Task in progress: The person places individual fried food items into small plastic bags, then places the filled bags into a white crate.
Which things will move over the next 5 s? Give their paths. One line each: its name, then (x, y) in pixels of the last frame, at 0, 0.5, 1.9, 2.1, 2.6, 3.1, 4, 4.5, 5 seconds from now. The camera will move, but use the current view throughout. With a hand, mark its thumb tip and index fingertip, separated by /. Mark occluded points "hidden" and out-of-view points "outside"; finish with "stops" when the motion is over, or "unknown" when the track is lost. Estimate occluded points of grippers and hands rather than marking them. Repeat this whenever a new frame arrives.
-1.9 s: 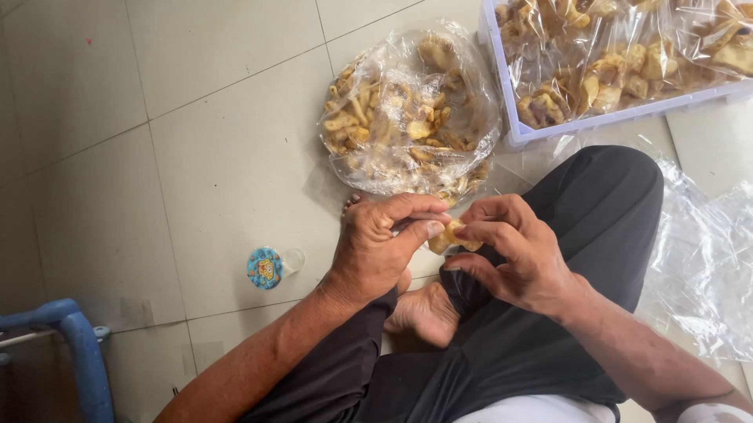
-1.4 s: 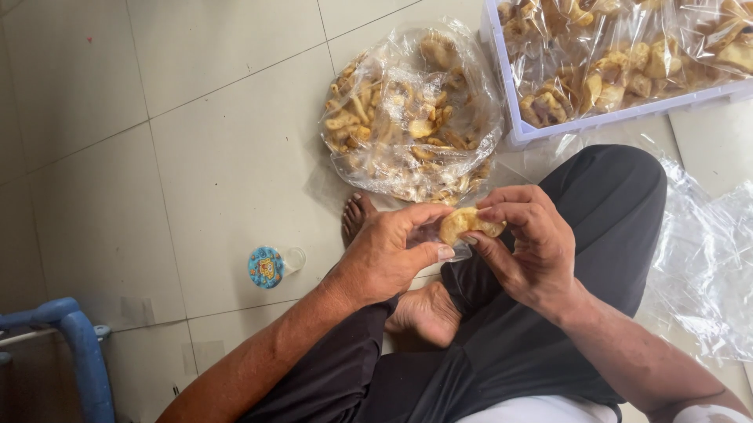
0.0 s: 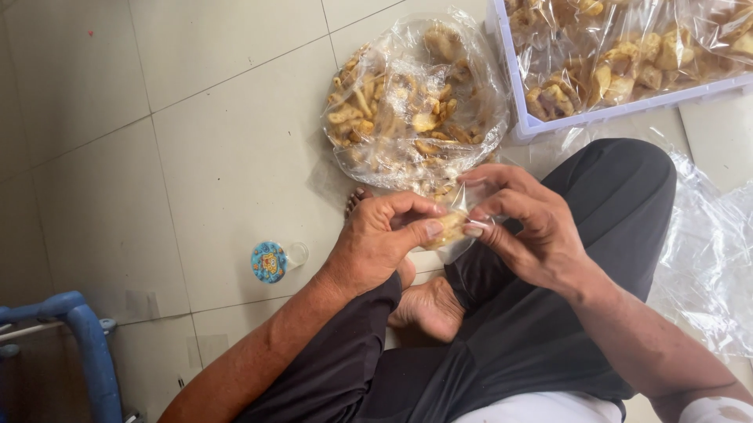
small clear plastic bag: (447, 230) (453, 216) (453, 214) (453, 208) (414, 203) (415, 203) (390, 183) (385, 184) (384, 185)
pale curved fried piece: (445, 231) (444, 229) (434, 228) (433, 217) (404, 213) (398, 210) (378, 192) (372, 191) (372, 192)
ring-shaped fried piece: hidden hidden hidden hidden hidden hidden (453, 89) (476, 120) (459, 184)
left hand: (444, 227)/(442, 213) (427, 214)/(421, 187) (413, 184)/(417, 187) (409, 182)/(397, 156) (385, 203)/(374, 188) (372, 208)/(370, 188) (356, 187)/(348, 181) (345, 185)/(341, 175) (343, 191)/(342, 172)
right hand: (459, 227)/(467, 220) (455, 245)/(450, 212) (452, 240)/(443, 217) (458, 232)/(452, 209) (440, 238)/(447, 221) (472, 93)/(467, 105) (457, 95)/(456, 93) (504, 132)/(486, 111) (492, 187)/(468, 173)

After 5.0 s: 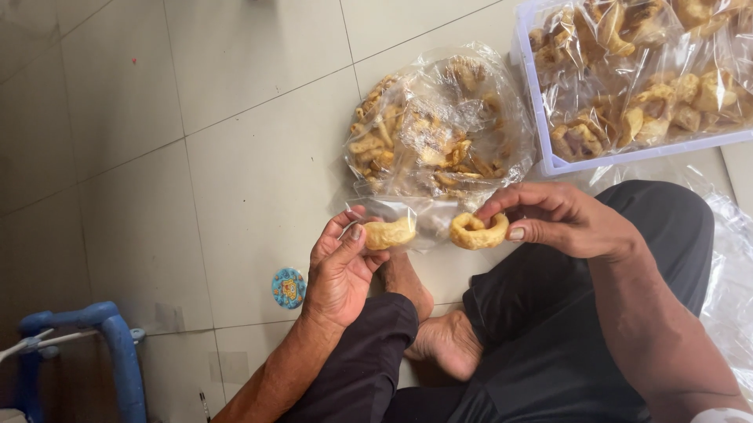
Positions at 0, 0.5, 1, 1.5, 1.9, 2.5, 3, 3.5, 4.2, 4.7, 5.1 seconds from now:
small clear plastic bag: (400, 226) (404, 229) (395, 237) (404, 231) (403, 230) (401, 236) (409, 228) (427, 205) (423, 212) (429, 205) (433, 210)
pale curved fried piece: (388, 233) (406, 241) (409, 246) (407, 237) (409, 236) (410, 246) (409, 240) (415, 211) (409, 201) (413, 199) (420, 204)
ring-shaped fried piece: (478, 231) (471, 211) (460, 219) (486, 138) (459, 146) stops
left hand: (358, 232)/(359, 210) (382, 252)/(376, 210) (390, 255)/(378, 205) (374, 242)/(368, 206) (375, 239)/(371, 208) (376, 234)/(373, 210) (386, 238)/(382, 197) (394, 232)/(377, 191) (386, 214)/(374, 182) (401, 214)/(385, 211) (393, 226)/(364, 195)
right hand: (514, 234)/(488, 218) (505, 219)/(483, 195) (489, 220)/(471, 206) (495, 159)/(492, 135) (429, 263)/(429, 213) (457, 260)/(426, 233) (433, 259)/(428, 234) (453, 224)/(452, 219) (439, 244)/(419, 224) (434, 240)/(445, 211) (462, 220)/(454, 224)

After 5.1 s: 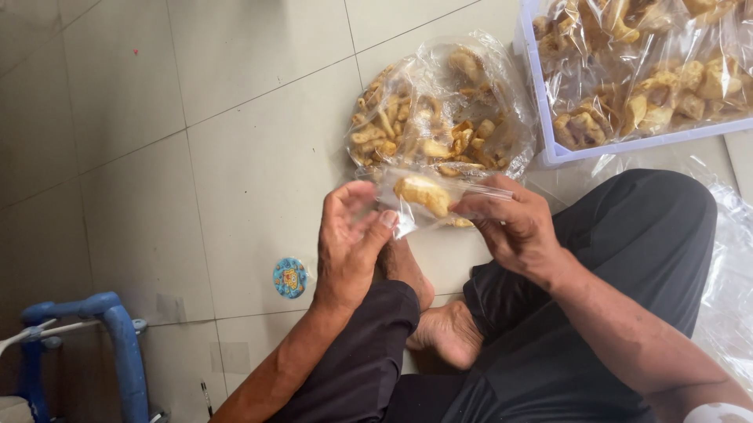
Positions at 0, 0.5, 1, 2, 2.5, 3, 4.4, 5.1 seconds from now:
small clear plastic bag: (435, 200) (420, 241) (411, 248) (398, 233) (400, 227) (399, 221) (412, 238) (418, 241)
pale curved fried piece: (422, 194) (413, 235) (397, 248) (390, 236) (389, 235) (392, 233) (399, 240) (405, 243)
slim golden fried piece: hidden hidden hidden hidden hidden hidden (454, 203) (439, 224)
left hand: (394, 216)/(366, 185) (420, 253)/(421, 209) (409, 267)/(399, 235) (405, 254)/(384, 224) (405, 253)/(386, 224) (407, 251)/(389, 221) (416, 261)/(399, 224) (420, 267)/(404, 229)
right hand: (464, 210)/(456, 214) (459, 241)/(449, 242) (476, 202)/(462, 184) (471, 135)/(476, 119) (460, 170)/(460, 159) (449, 170)/(447, 168) (468, 197)/(458, 187) (454, 229)/(445, 214)

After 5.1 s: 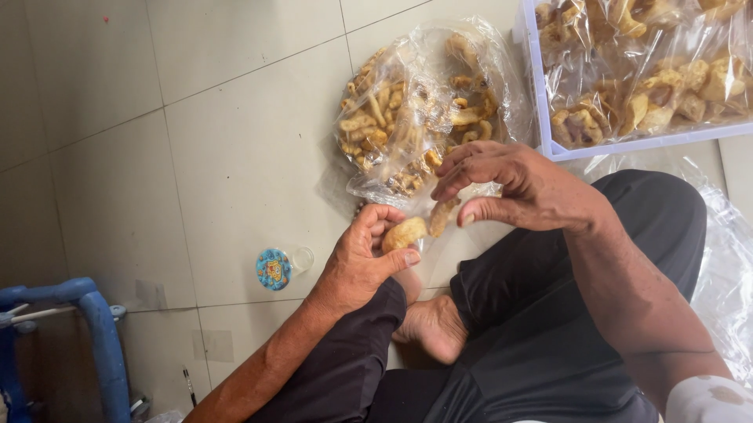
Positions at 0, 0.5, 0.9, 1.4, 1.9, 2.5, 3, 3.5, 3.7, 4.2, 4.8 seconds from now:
small clear plastic bag: (418, 233) (412, 223) (413, 217) (402, 230) (407, 232) (397, 199) (395, 198) (399, 206) (408, 212) (417, 225) (413, 230)
pale curved fried piece: (404, 234) (397, 224) (395, 219) (396, 216) (395, 230) (379, 211) (378, 209) (383, 216) (390, 223) (398, 229) (395, 229)
slim golden fried piece: (441, 216) (426, 216) (422, 224) (402, 247) (404, 260) (400, 231) (398, 230) (403, 234) (411, 234) (417, 242) (400, 261)
small golden fried piece: hidden hidden hidden hidden hidden hidden hidden (457, 144) (473, 147) (444, 205) (428, 234)
left hand: (418, 259)/(402, 220) (411, 241)/(394, 208) (404, 235)/(389, 205) (398, 221)/(381, 191) (408, 246)/(401, 211) (398, 229)/(385, 198) (399, 226)/(384, 196) (405, 236)/(388, 200) (411, 246)/(396, 208) (418, 256)/(404, 214) (413, 251)/(399, 211)
right hand: (457, 221)/(447, 205) (440, 215)/(441, 206) (445, 203)/(448, 200) (431, 225)/(437, 220) (436, 233)/(443, 231) (471, 118)/(465, 117) (461, 150)/(463, 146) (466, 146)/(459, 138) (486, 150)/(473, 134) (458, 206)/(457, 203) (443, 228)/(435, 228)

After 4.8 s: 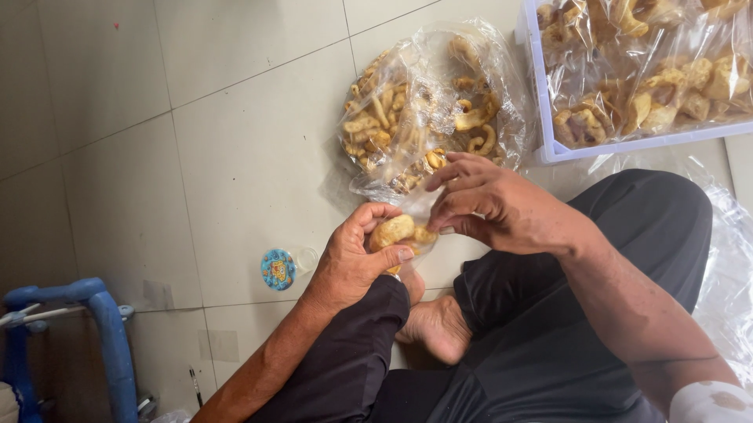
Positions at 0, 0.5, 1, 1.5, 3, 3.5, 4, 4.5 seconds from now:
small clear plastic bag: (409, 233) (419, 228) (475, 189) outside hidden hidden hidden hidden
pale curved fried piece: (392, 231) (397, 231) (464, 182) outside hidden hidden hidden hidden
slim golden fried piece: (397, 263) (407, 260) (465, 216) hidden hidden hidden hidden hidden
small golden fried piece: (424, 236) (430, 229) (493, 197) hidden hidden hidden hidden hidden
left hand: (409, 253)/(396, 214) (417, 261)/(402, 212) (393, 274)/(396, 230) (426, 227)/(401, 189) (411, 372)/(409, 350) unknown
right hand: (439, 230)/(430, 231) (451, 224)/(451, 205) (526, 184)/(525, 181) outside outside outside outside outside

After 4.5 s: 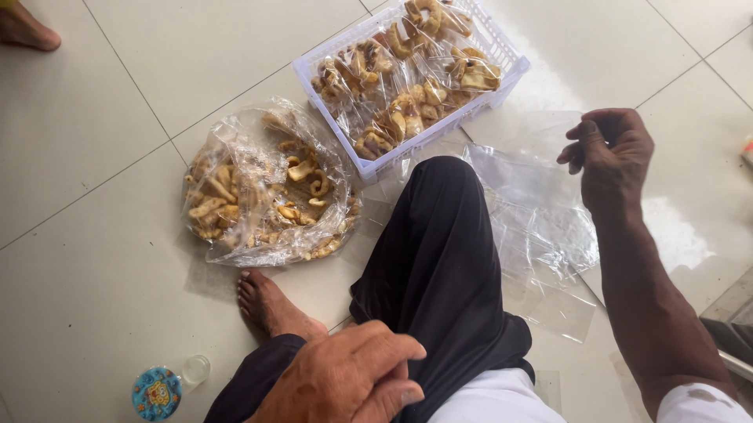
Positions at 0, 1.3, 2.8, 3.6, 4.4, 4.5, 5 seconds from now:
small clear plastic bag: (535, 147) (371, 238) (332, 255) (365, 251) (338, 258) (338, 267) (352, 291)
small clear plastic bag: (539, 165) (384, 340) (391, 310) hidden hidden hidden hidden
left hand: (419, 389)/(415, 357) (342, 275)/(352, 272) (352, 277)/(354, 275) (322, 282)/(323, 275) (279, 261)/(292, 257) (263, 255)/(279, 261) (348, 296)/(341, 252)
right hand: (588, 126)/(593, 121) (412, 280)/(400, 219) (371, 255)/(361, 250) (539, 181)/(566, 165) (379, 253)/(369, 251) (371, 245)/(365, 246) (355, 284)/(371, 291)

